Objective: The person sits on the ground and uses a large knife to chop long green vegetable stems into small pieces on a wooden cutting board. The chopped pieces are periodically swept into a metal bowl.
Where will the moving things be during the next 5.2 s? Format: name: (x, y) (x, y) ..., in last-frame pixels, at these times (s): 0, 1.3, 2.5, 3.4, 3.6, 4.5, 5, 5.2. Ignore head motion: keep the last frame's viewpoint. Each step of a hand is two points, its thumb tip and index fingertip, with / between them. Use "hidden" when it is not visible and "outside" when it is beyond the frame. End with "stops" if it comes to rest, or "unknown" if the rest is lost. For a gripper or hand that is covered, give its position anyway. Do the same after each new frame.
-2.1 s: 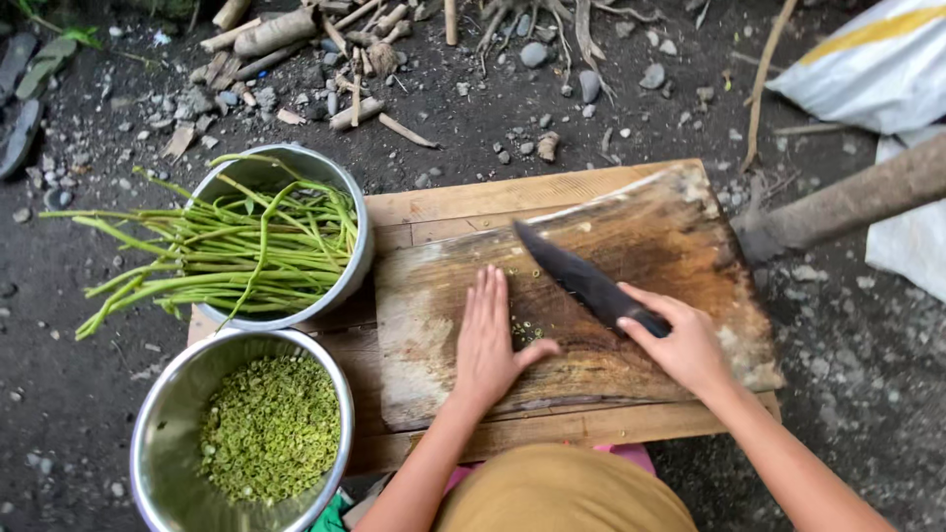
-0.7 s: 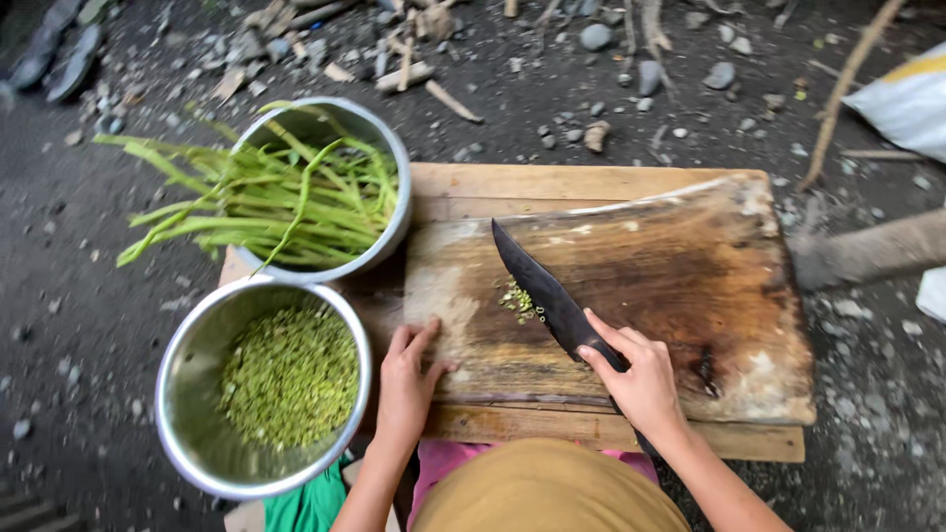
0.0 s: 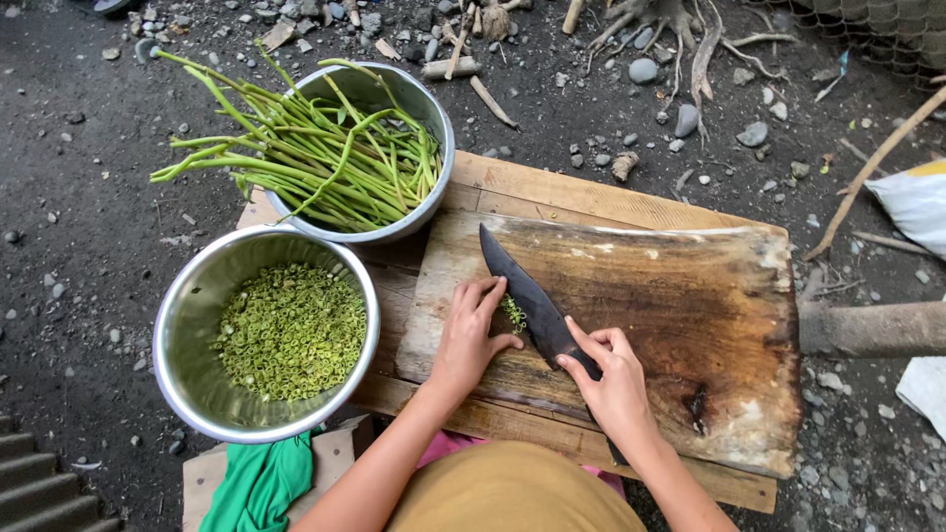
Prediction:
large black-handled knife: (547, 328) (379, 313) (579, 294) (542, 272) (553, 266) (539, 289) stops
small pile of chopped green stem pieces: (513, 312) (349, 309) hidden hidden hidden hidden hidden hidden
pair of long green stems: hidden hidden hidden hidden hidden (303, 152) (311, 142) (303, 114)
left hand: (515, 345)/(500, 279) (331, 336)/(322, 299) (500, 335)/(510, 303) (339, 313)/(349, 300) (325, 277)/(335, 269) (275, 171)/(265, 158) (289, 165)/(270, 157) (296, 167)/(252, 162)
right hand: (559, 360)/(567, 318) (434, 366)/(414, 293) (585, 340)/(607, 303) (549, 321)/(568, 291) (555, 313)/(580, 278) (339, 185)/(333, 164) (344, 149)/(339, 132) (348, 127)/(347, 118)

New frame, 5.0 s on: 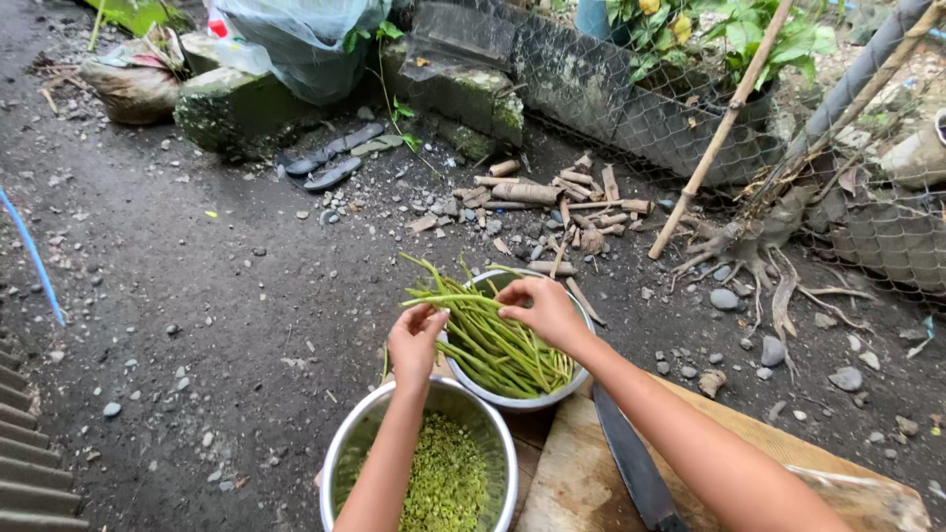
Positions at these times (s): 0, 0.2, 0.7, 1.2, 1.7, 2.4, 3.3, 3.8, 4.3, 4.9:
large black-handled knife: (646, 485) (646, 485) (646, 485) (646, 485) (646, 485) (646, 485) (646, 485) (646, 492) outside (693, 521)
pair of long green stems: (470, 301) (477, 284) (525, 289) (518, 308) (532, 293) (590, 373) (586, 507) (582, 498) (593, 511) (604, 517)
left hand: (445, 314)/(427, 302) (449, 316)/(414, 304) (419, 311)/(383, 308) (446, 289)/(427, 288) (495, 260)/(491, 250) (545, 307)/(532, 288) outside (615, 492)/(596, 456) (623, 498)/(629, 483) outside/(635, 500)
right hand: (500, 315)/(499, 301) (509, 300)/(508, 293) (519, 273)/(517, 260) (517, 297)/(510, 287) (537, 293)/(531, 279) (591, 360)/(572, 341) (584, 518)/(558, 499) outside/(680, 512) outside outside

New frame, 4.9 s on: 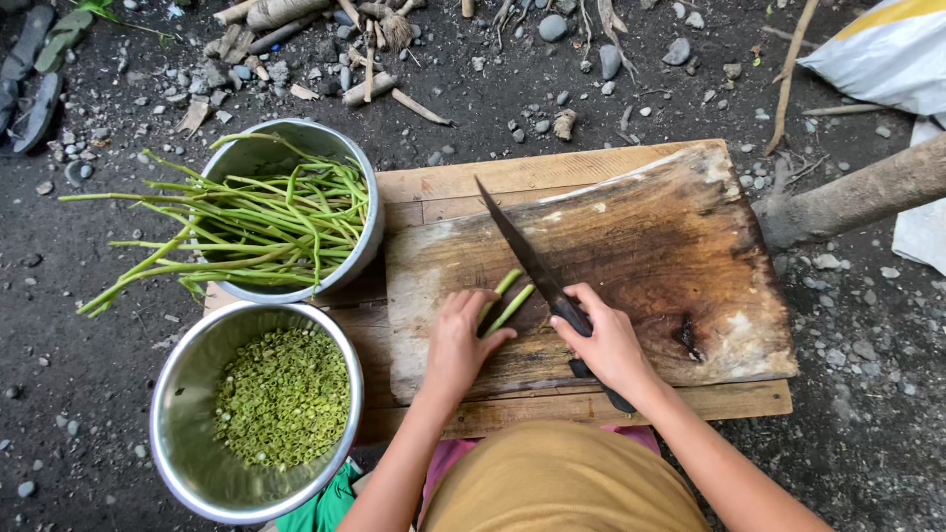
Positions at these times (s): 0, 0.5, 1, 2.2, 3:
large black-handled knife: (550, 290) (526, 299) (542, 310) (509, 292) (503, 291)
pair of long green stems: (470, 334) (451, 337) (446, 347) stops
left hand: (510, 333)/(491, 304) (493, 321)/(484, 313) stops
right hand: (554, 321)/(562, 301) (537, 332)/(538, 301) (569, 357)/(547, 293) (528, 334)/(511, 279) (527, 341)/(508, 291)

